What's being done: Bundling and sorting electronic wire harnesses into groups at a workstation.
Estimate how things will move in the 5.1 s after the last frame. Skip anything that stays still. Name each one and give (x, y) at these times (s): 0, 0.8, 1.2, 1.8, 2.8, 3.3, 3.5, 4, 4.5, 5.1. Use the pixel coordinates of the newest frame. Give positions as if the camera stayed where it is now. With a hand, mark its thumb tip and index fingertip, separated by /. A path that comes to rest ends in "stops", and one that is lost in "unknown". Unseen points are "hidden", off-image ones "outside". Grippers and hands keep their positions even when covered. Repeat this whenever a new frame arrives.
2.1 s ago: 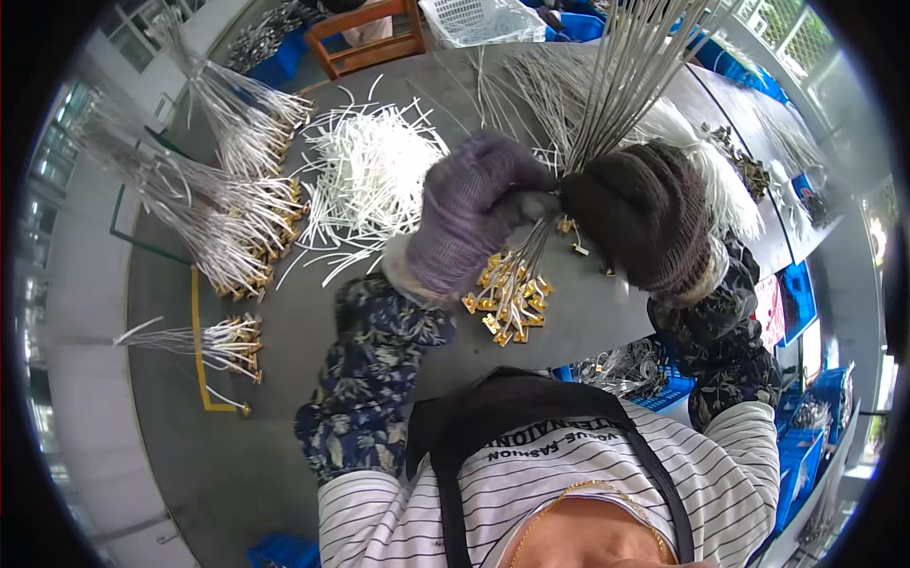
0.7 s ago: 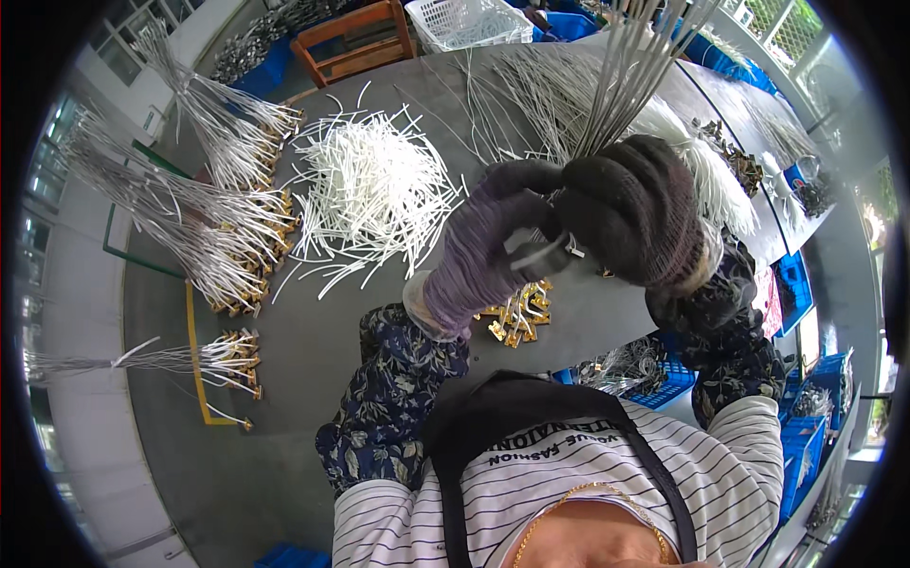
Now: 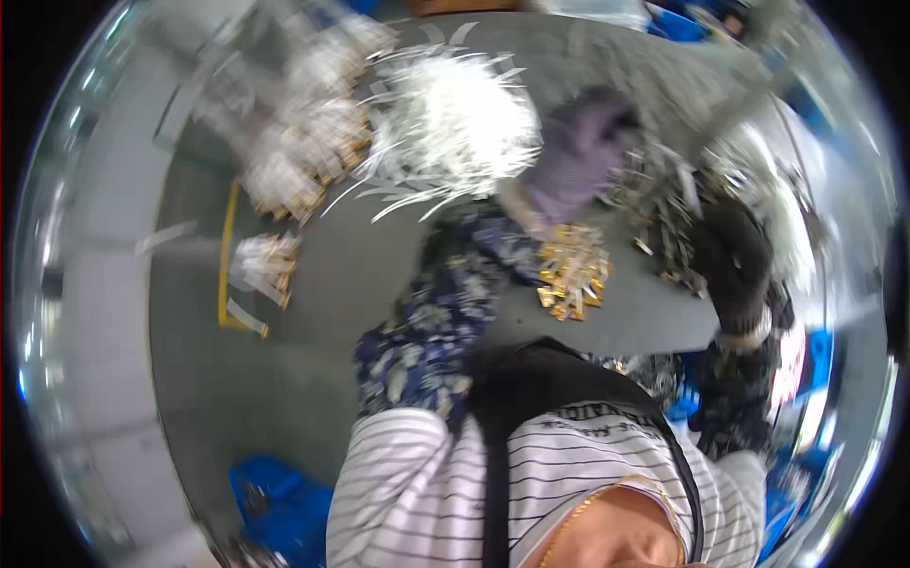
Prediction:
wire bundle with brass terminals: (661, 177) (226, 241) (240, 248) stops
handful of white sleeves: hidden hidden hidden hidden (462, 141) (475, 136) (450, 85) (488, 172) (506, 217) (499, 170)
left hand: (628, 130)/(630, 120) (216, 237)/(208, 245) (521, 231)/(502, 167) (480, 164)/(471, 148) (473, 129)/(475, 130) (481, 100)/(491, 124) (467, 59)/(459, 77) (523, 152)/(519, 157) (509, 237)/(514, 229) (521, 168)/(515, 154)
right hand: (693, 242)/(696, 229) (555, 303)/(558, 294) (532, 313)/(540, 309) (542, 305)/(549, 316) (487, 217)/(531, 171) (493, 188)/(500, 187) (509, 200)/(518, 193) (519, 191)/(529, 176) (529, 133)/(526, 138) (521, 198)/(535, 181)

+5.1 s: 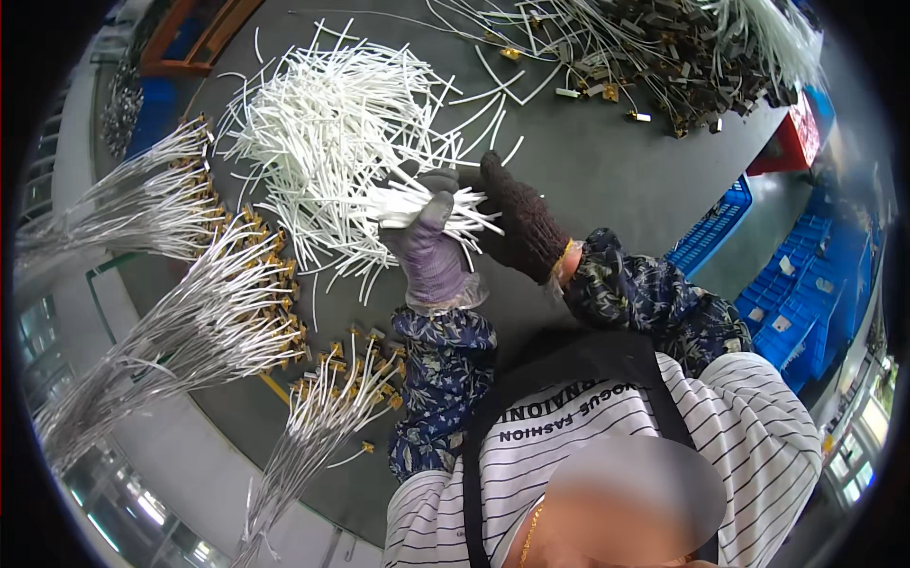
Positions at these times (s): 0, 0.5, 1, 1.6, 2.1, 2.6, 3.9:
handful of white sleeves: (424, 209) (457, 201) (499, 243) (571, 237) (407, 182) (397, 143) (648, 190)
left hand: (444, 189)/(422, 170) (482, 209)/(469, 175) (538, 268)/(519, 205) (560, 224)/(559, 208) (452, 166)/(446, 167) (514, 163)/(495, 138) (661, 194)/(667, 199)
right hand: (466, 207)/(464, 171) (481, 199)/(457, 189) (546, 237)/(532, 181) (559, 152)/(558, 133) (435, 177)/(431, 165) (530, 116)/(536, 107) (687, 297)/(683, 289)

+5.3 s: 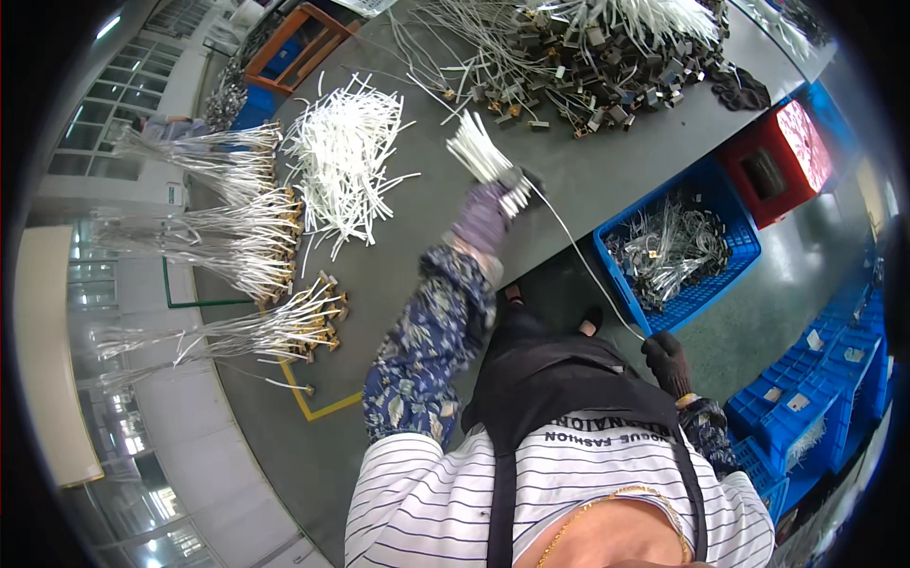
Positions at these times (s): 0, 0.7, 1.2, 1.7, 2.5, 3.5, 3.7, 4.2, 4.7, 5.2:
handful of white sleeves: (488, 160) (388, 122) (480, 149) (451, 175) (555, 160) (429, 103) (455, 105) (483, 159) (453, 172) (523, 163)
single wire with metal terminal: (547, 206) (510, 192) (502, 176) (466, 109) (466, 109) hidden hidden hidden hidden hidden
single wire with metal terminal: hidden hidden hidden hidden (587, 192) (554, 201) (543, 193) (510, 179) hidden hidden
left hand: (497, 155)/(503, 155) (412, 115)/(428, 117) (512, 166)/(510, 165) (468, 187)/(467, 202) (573, 155)/(580, 168) (450, 91)/(458, 91) (495, 111)/(501, 111) (509, 170)/(504, 169) (472, 184)/(471, 193) (541, 167)/(548, 170)
right hand: (650, 345)/(650, 353) (653, 353)/(652, 361) (594, 271)/(591, 272) (529, 141)/(530, 116) (630, 276)/(623, 270) (659, 381)/(656, 383) (657, 369)/(656, 372) (589, 272)/(589, 262) (499, 119)/(516, 117) (600, 286)/(599, 287)

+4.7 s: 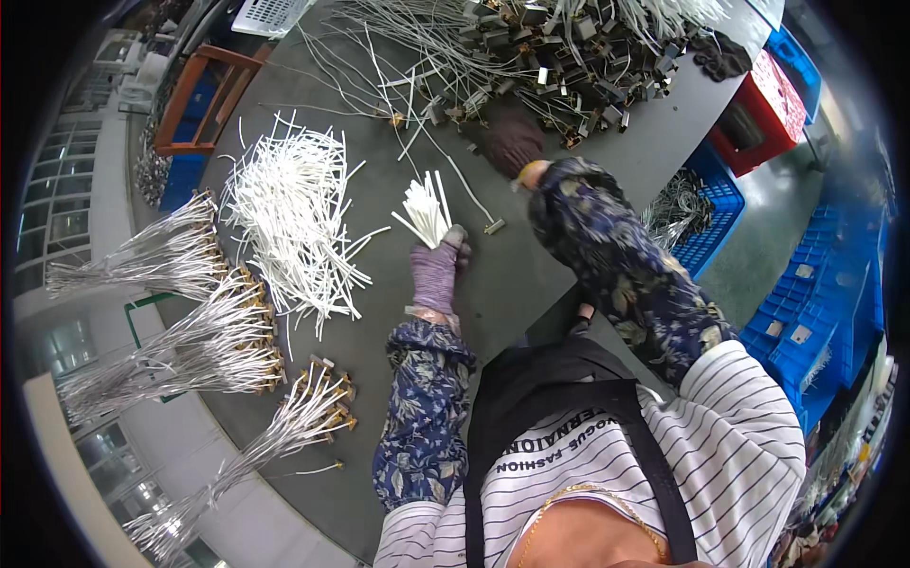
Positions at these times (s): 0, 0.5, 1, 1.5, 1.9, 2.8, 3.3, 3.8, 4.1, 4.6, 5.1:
handful of white sleeves: (429, 217) (514, 196) (381, 162) (393, 191) (401, 211) (490, 243) (454, 220) (501, 209) (428, 183) (478, 188) (455, 218)
single wire with metal terminal: hidden (548, 199) (542, 242) (559, 213) (529, 269) (541, 260) (423, 192) (419, 186) hidden hidden hidden
single wire with metal terminal: hidden hidden hidden hidden hidden hidden hidden (537, 205) (544, 246) (539, 238) (456, 218)
left hand: (455, 227)/(456, 236) (538, 200)/(544, 198) (396, 139)/(410, 137) (415, 178)/(421, 177) (410, 190)/(422, 188) (512, 231)/(518, 236) (474, 236)/(459, 238) (524, 210)/(530, 208) (462, 171)/(464, 169) (510, 198)/(521, 198) (484, 218)/(482, 223)
right hand: (469, 139)/(485, 130) (620, 313)/(618, 312) (668, 373)/(666, 373) (668, 373)/(667, 373) (673, 382)/(673, 380) (659, 369)/(658, 369) (537, 258)/(544, 222) (604, 316)/(604, 305) (668, 388)/(668, 386) (661, 377)/(661, 373) (561, 292)/(552, 262)

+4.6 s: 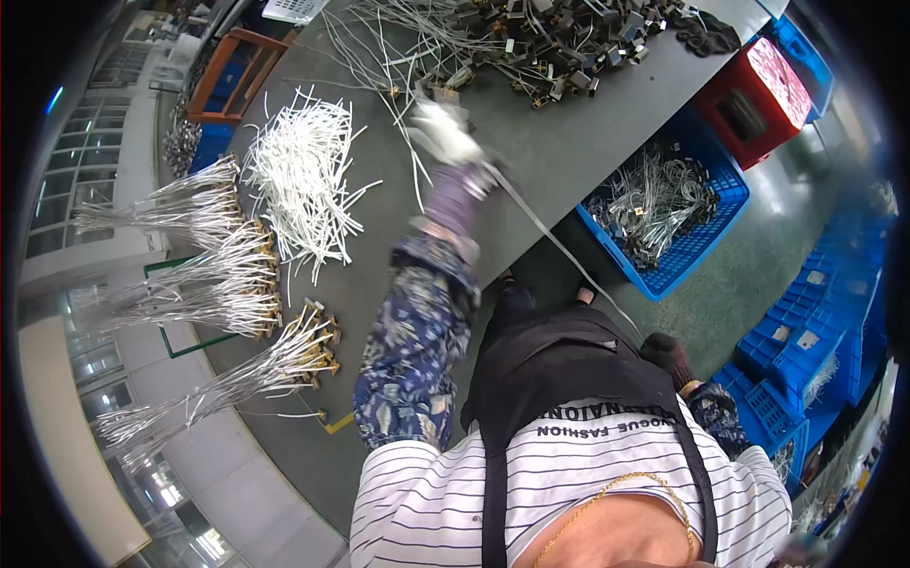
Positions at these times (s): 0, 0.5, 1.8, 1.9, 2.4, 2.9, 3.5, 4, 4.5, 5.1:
handful of white sleeves: (449, 139) (437, 173) (348, 122) (367, 112) (430, 164) (386, 162) (411, 121) (369, 108) (462, 173) (400, 176)
single wire with metal terminal: (512, 192) (438, 173) hidden hidden hidden hidden hidden hidden hidden hidden
single wire with metal terminal: hidden hidden (503, 202) (500, 205) (450, 179) hidden hidden hidden hidden hidden
single wire with metal terminal: hidden hidden hidden hidden hidden hidden (527, 193) (513, 198) (507, 194) hidden
left hand: (476, 147)/(490, 151) (462, 173)/(463, 179) (366, 109)/(379, 109) (399, 111)/(409, 115) (455, 172)/(453, 180) (413, 163)/(422, 176) (441, 116)/(450, 117) (405, 108)/(421, 110) (485, 187)/(498, 187) (421, 187)/(426, 197)
right hand: (644, 352)/(646, 349) (526, 237)/(523, 213) (653, 353)/(655, 353) (652, 351)/(654, 351) (548, 259)/(551, 232) (470, 110)/(475, 94) (656, 355)/(653, 359) (658, 345)/(655, 348) (597, 285)/(595, 293) (450, 104)/(471, 94)

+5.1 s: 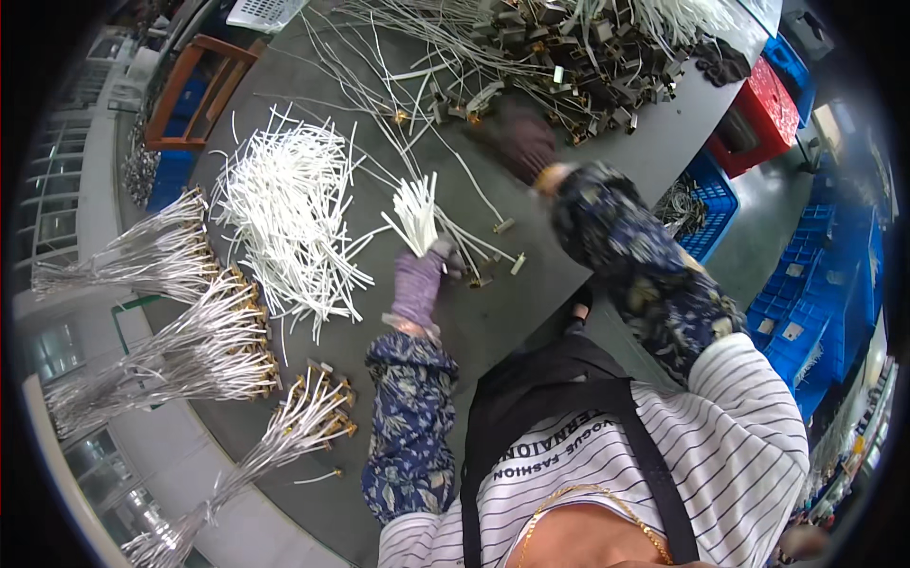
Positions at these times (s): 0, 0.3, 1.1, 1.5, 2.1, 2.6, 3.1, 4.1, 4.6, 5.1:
handful of white sleeves: (418, 222) (404, 215) (385, 152) (542, 218) (481, 214) (446, 200) (403, 229) (454, 205) (498, 174) (398, 141)
single wire with metal terminal: hidden (495, 101) (546, 246) (575, 256) (456, 164) (432, 164) hidden hidden hidden hidden
single wire with metal terminal: hidden hidden hidden hidden hidden hidden hidden (493, 149) (591, 254) (572, 263)
left hand: (446, 235)/(450, 245) (438, 216)/(449, 224) (406, 142)/(418, 141) (520, 194)/(525, 190) (497, 243)/(484, 242) (477, 209)/(480, 208) (436, 243)/(424, 239) (469, 196)/(482, 200) (523, 176)/(524, 174) (433, 129)/(447, 127)
right hand: (475, 135)/(494, 122) (510, 148)/(511, 142) (662, 372)/(661, 379) (657, 365)/(657, 368) (501, 265)/(500, 238) (485, 265)/(487, 214) (494, 144)/(493, 127) (540, 257)/(528, 245) (678, 367)/(675, 371) (678, 369)/(675, 374)

